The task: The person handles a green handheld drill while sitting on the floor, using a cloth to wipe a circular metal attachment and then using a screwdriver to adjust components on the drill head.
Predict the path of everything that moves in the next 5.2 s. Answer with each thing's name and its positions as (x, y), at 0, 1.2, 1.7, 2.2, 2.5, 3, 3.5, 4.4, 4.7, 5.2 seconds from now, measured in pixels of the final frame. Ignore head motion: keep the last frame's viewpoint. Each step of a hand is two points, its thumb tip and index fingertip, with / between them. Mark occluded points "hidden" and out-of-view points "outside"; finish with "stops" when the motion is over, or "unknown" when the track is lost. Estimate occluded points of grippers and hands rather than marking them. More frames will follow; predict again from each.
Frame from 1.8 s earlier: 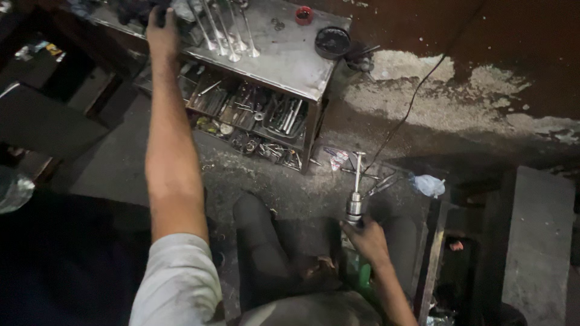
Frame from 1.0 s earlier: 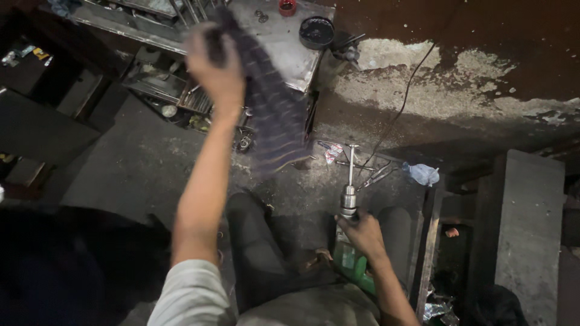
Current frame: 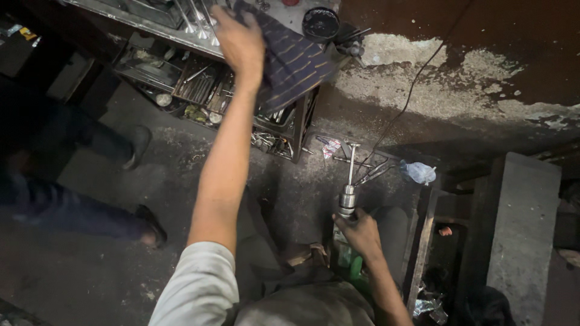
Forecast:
green electric drill with valve in chuck: (343, 240) (349, 227) (349, 227) (350, 223) (349, 221) (348, 223) (346, 223) (328, 260) (332, 258) (344, 262)
dark striped cloth: (285, 59) (290, 70) stops
small reddish sandpaper piece: hidden hidden hidden hidden hidden hidden outside (348, 242) (361, 248) (423, 288)
left hand: (252, 13)/(226, 10) (102, 7)/outside unknown
right hand: (335, 217)/(348, 216) (342, 214)/(354, 214) (341, 213)/(353, 209) (342, 210)/(350, 204) (342, 205)/(350, 204) (340, 207)/(351, 206) (338, 206)/(349, 202) (326, 249)/(332, 239) (345, 236)/(349, 228) (395, 250)/(392, 244)

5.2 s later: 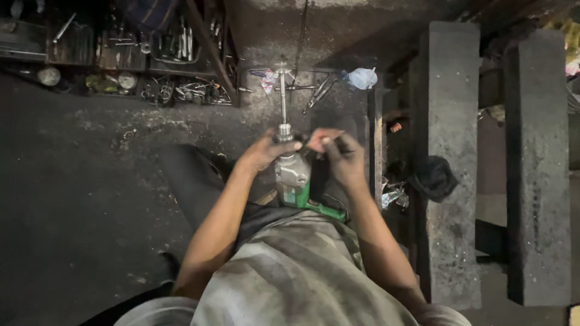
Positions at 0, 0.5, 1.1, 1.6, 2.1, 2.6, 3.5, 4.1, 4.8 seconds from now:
green electric drill with valve in chuck: (292, 172) (290, 173) (273, 165) (278, 162) (292, 154) (289, 158) (285, 163) (279, 172) (281, 172)
small reddish sandpaper piece: (322, 139) (431, 126) (445, 137) (445, 137) (445, 137) (445, 137) (445, 137) (457, 130) (342, 95)
left hand: (297, 148)/(285, 131) (289, 139)/(286, 135) (269, 120)/(269, 123) (276, 120)/(272, 116) (297, 120)/(295, 115) (292, 127)/(293, 129) (286, 131)/(285, 133) (272, 152)/(276, 148) (287, 145)/(285, 141)
right hand: (326, 139)/(323, 135) (430, 126)/(438, 125) (352, 182)/(352, 158) (305, 205)/(309, 188) (299, 212)/(309, 187) (298, 216)/(308, 196) (297, 215)/(307, 196) (441, 122)/(458, 112) (354, 100)/(352, 84)

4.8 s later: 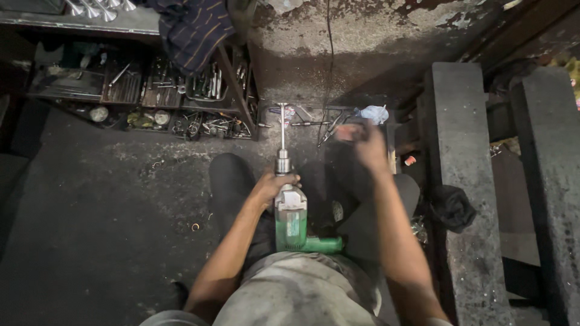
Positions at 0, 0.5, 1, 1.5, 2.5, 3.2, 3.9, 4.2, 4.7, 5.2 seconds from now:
small reddish sandpaper piece: (347, 132) (264, 122) (269, 124) (268, 127) (282, 133) (265, 115) (260, 126) (260, 127) (259, 137) (260, 125)
right hand: (361, 137)/(358, 123) (289, 116)/(277, 111) (275, 119)/(269, 119) (281, 117)/(277, 117) (291, 122)/(287, 120) (283, 126)/(284, 124) (274, 115)/(269, 116) (271, 115)/(267, 122) (271, 123)/(269, 130) (273, 110)/(267, 116)

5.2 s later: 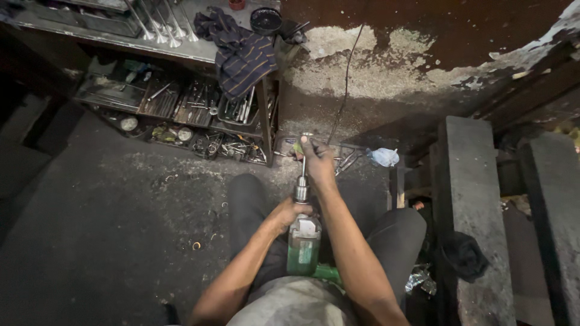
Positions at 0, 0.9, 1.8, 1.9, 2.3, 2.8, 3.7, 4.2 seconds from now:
green electric drill with valve in chuck: (304, 232) (303, 231) (303, 236) (304, 235) (302, 237) (303, 247) (304, 255) (305, 260)
small reddish sandpaper piece: (299, 148) (311, 144) (310, 143) (311, 141) (309, 143) (303, 148) (300, 174) (300, 183)
left hand: (310, 210)/(312, 207) (309, 210)/(312, 209) (310, 214)/(312, 213) (310, 213)/(312, 214) (308, 214)/(310, 213) (311, 229)/(310, 221) (314, 248)/(315, 239) (314, 254)/(316, 244)
right hand: (303, 139)/(296, 144) (312, 139)/(307, 138) (304, 141)/(301, 134) (305, 142)/(302, 135) (302, 143)/(299, 138) (307, 152)/(293, 146) (297, 180)/(297, 161) (295, 191)/(292, 184)

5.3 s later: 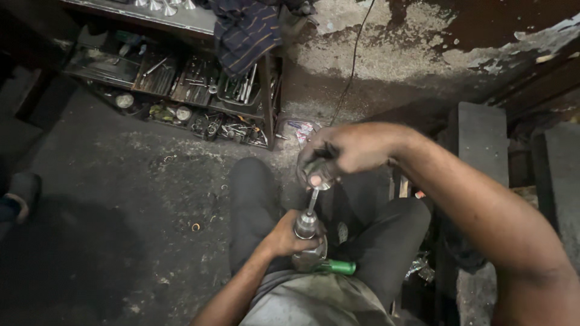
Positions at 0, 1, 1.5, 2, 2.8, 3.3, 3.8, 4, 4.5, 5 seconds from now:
green electric drill with valve in chuck: (309, 248) (307, 240) (308, 238) (307, 237) (307, 232) stops
small reddish sandpaper piece: (318, 172) (305, 173) (306, 170) (303, 159) (300, 151) (300, 148) (299, 149) (298, 150) (316, 143) (309, 140)
left hand: (317, 243)/(320, 234) (317, 233)/(316, 224) (317, 227)/(316, 217) (319, 223)/(317, 213) (315, 216)/(313, 202) (315, 214)/(315, 204) stops
right hand: (309, 185)/(305, 173) (312, 166)/(302, 167) (311, 158)/(302, 162) (311, 155)/(302, 156) (305, 145)/(301, 153) (306, 147)/(303, 152) (305, 144)/(300, 154) (304, 149)/(300, 157) (319, 145)/(315, 140) (311, 144)/(303, 131)

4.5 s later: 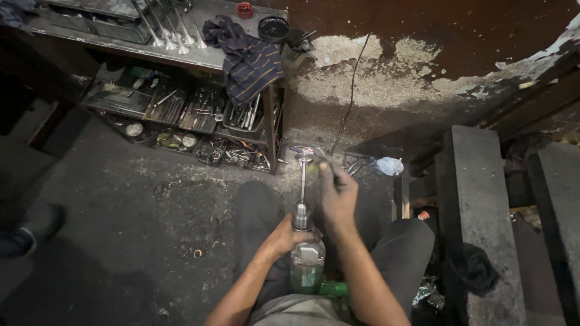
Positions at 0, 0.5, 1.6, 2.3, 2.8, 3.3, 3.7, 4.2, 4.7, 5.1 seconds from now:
green electric drill with valve in chuck: (307, 254) (307, 256) (308, 260) (308, 261) (308, 260) (307, 261) (311, 269) (309, 271) stops
small reddish sandpaper piece: (315, 168) (308, 164) (303, 163) (302, 172) (298, 169) (299, 174) (308, 190) (304, 193) (308, 192) (307, 197)
left hand: (315, 238)/(316, 231) (315, 240)/(313, 230) (316, 246)/(313, 236) (317, 251)/(316, 241) (315, 250)/(317, 241) (317, 251)/(315, 241) (319, 264)/(319, 253) (317, 266)/(319, 257) stops
right hand: (318, 169)/(314, 164) (310, 168)/(302, 156) (302, 168)/(294, 164) (293, 178)/(296, 182) (288, 174)/(300, 181) (290, 180)/(298, 185) (299, 200)/(295, 197) (295, 200)/(294, 185) (300, 206)/(307, 206) (298, 212)/(300, 205)

